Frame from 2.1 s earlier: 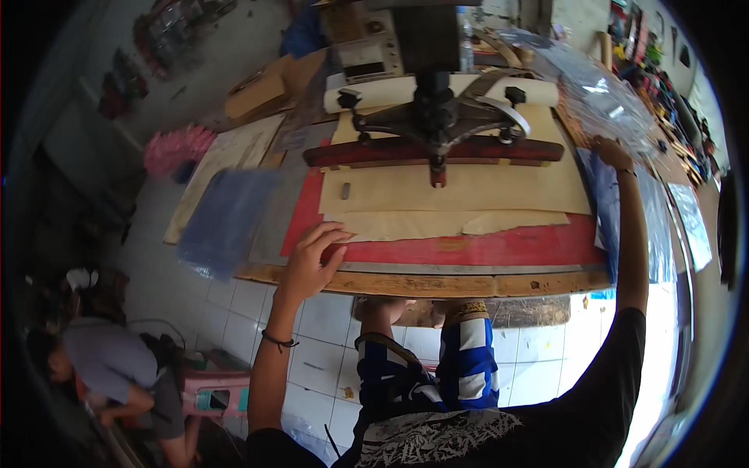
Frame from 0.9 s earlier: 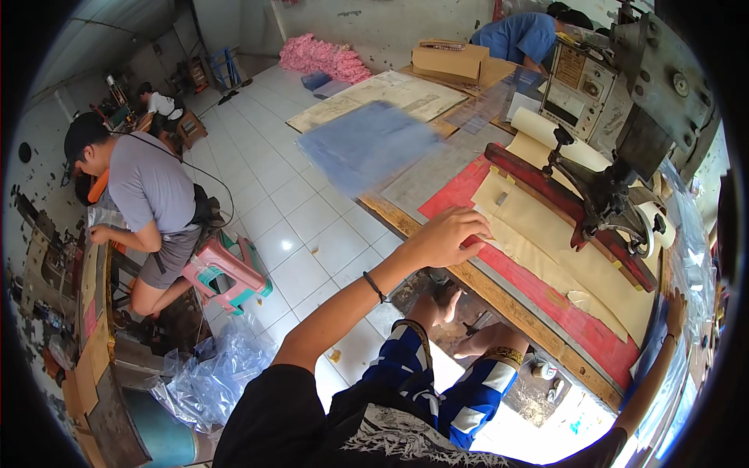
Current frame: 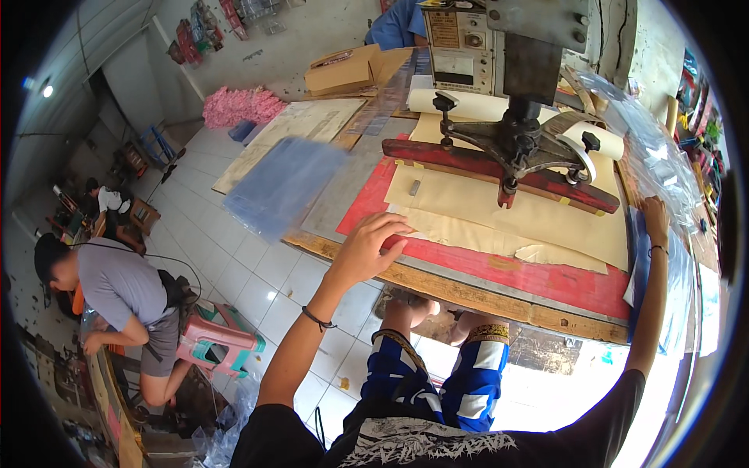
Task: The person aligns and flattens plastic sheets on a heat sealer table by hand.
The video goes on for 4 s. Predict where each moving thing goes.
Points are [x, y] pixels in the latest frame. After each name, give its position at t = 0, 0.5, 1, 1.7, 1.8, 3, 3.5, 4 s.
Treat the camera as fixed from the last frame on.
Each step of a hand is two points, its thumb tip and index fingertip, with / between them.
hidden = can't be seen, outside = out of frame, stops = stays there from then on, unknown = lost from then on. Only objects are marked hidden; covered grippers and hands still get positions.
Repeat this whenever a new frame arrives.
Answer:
clear plastic sheet: [665, 278] [671, 280] [671, 275] hidden hidden [661, 291] [677, 301] [692, 325]
left hand: [402, 244]/[409, 230] [407, 243]/[409, 231] [409, 242]/[411, 232] [412, 243]/[412, 232] [412, 241]/[412, 231] [618, 291]/[626, 252] [645, 282]/[649, 247] [641, 267]/[637, 235]
right hand: [644, 203]/[647, 203] [645, 202]/[646, 201] [648, 202]/[649, 202] [644, 192]/[644, 189] [644, 193]/[644, 190] [637, 251]/[639, 243] unknown

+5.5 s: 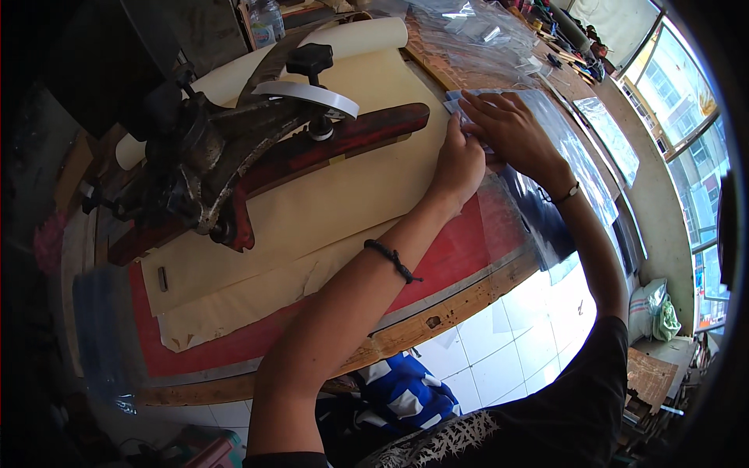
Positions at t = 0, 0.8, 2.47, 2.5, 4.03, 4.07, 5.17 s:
clear plastic sheet: [544, 170] [546, 169] [545, 171] [545, 171] [668, 336] [670, 344] outside
left hand: [474, 138]/[465, 108] [471, 135]/[467, 110] [472, 140]/[468, 108] [472, 140]/[467, 108] [456, 107]/[453, 104] [458, 109]/[453, 106] [163, 400]/[172, 396]
right hand: [477, 139]/[463, 98] [468, 127]/[460, 103] [467, 117]/[458, 99] [467, 117]/[458, 99] unknown

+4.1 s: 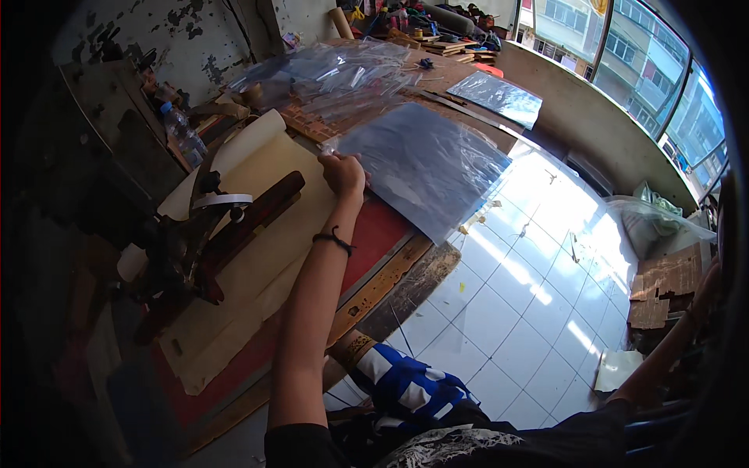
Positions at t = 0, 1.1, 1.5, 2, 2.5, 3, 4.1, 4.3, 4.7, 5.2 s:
clear plastic sheet: [665, 228] [276, 425] [285, 344] [270, 319] [264, 325] [263, 327] [263, 330] [262, 330] stops
left hand: [339, 155]/[338, 154] [180, 395]/[187, 396] [237, 349]/[207, 326] [229, 322]/[200, 300] [215, 318]/[185, 304] [208, 321]/[181, 312] [197, 334]/[177, 320] [195, 341]/[180, 326] [200, 344]/[185, 327] [186, 347]/[178, 335]
right hand: [720, 231]/[718, 220] [289, 351]/[258, 323] [292, 254]/[290, 247] [278, 278]/[265, 254] [267, 280]/[255, 246] [263, 271]/[255, 241] [278, 264]/[270, 245] [284, 264]/[275, 250] [284, 265]/[275, 253] [277, 251]/[286, 246]

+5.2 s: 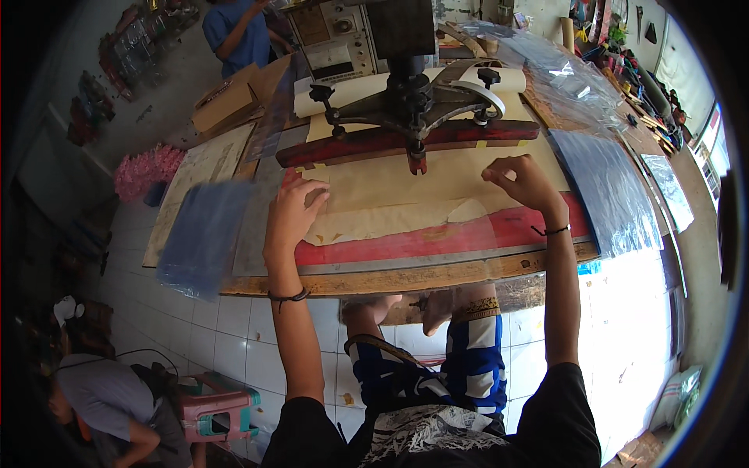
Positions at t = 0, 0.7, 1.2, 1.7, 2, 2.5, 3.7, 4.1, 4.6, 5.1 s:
left hand: [331, 195]/[329, 181] [334, 228]/[332, 217] [348, 216]/[338, 198] [349, 217]/[337, 198] [347, 219]/[336, 199] [345, 220]/[334, 199] [338, 233]/[330, 213] stops
right hand: [487, 174]/[490, 177] [502, 185]/[507, 190] [509, 222]/[507, 208] [492, 208]/[484, 186] [490, 208]/[481, 188] [497, 200]/[488, 186] [498, 215]/[494, 198] stops

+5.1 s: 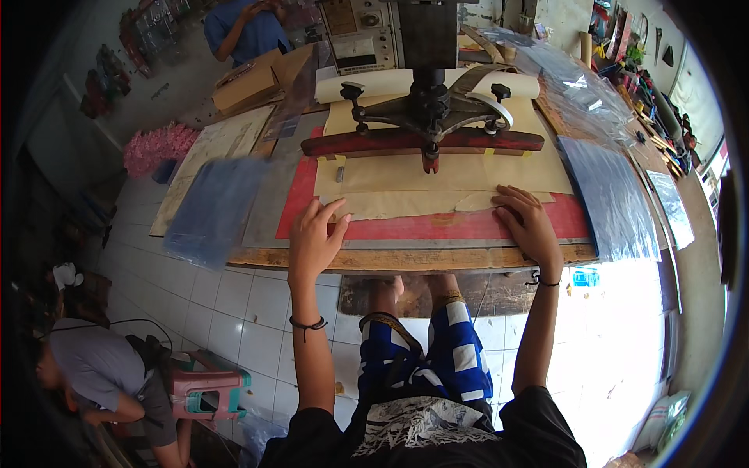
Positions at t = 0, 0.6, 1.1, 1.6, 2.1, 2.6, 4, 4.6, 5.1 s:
clear plastic sheet: [421, 219] [415, 218] [423, 244] [429, 228] [430, 231] [432, 238] [445, 239] [443, 243] [427, 225]
left hand: [347, 217]/[342, 200] [366, 213]/[349, 191] [375, 220]/[366, 202] [402, 203]/[397, 177] [398, 201]/[389, 191] [401, 200]/[400, 187] [450, 207]/[441, 203] [458, 205]/[452, 208] [360, 185]/[354, 188]
right hand: [501, 211]/[498, 200] [473, 208]/[464, 184] [488, 233]/[481, 218] [483, 200]/[484, 178] [482, 207]/[479, 188] [474, 202]/[475, 189] [496, 180]/[492, 171] [477, 195]/[479, 198] [498, 170]/[499, 179]

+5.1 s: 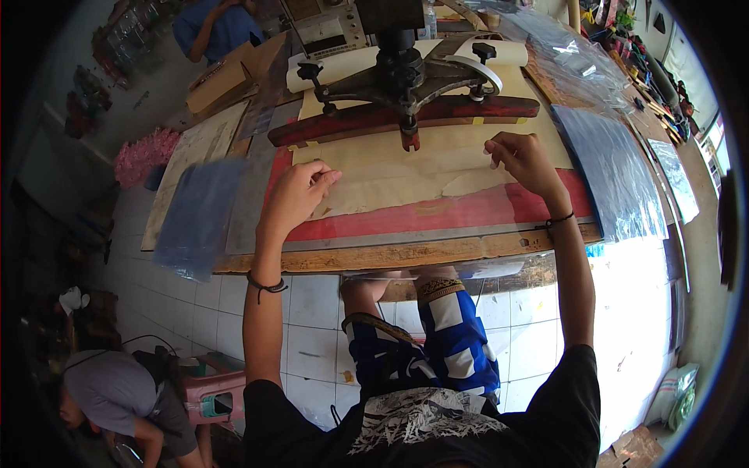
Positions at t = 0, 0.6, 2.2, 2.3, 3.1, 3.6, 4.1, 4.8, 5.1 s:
left hand: [338, 174]/[333, 178] [391, 193]/[373, 157] [348, 171]/[329, 148] [347, 175]/[329, 152] [335, 197]/[325, 176] [332, 196]/[325, 177] [331, 196]/[323, 177] [336, 213]/[323, 183] [334, 209]/[321, 181]
right hand: [489, 145]/[492, 155] [464, 177]/[461, 154] [460, 168]/[459, 139] [462, 170]/[460, 142] [481, 176]/[481, 171] [481, 181]/[474, 170] [479, 179]/[472, 168] [505, 209]/[502, 193] [505, 203]/[501, 189]

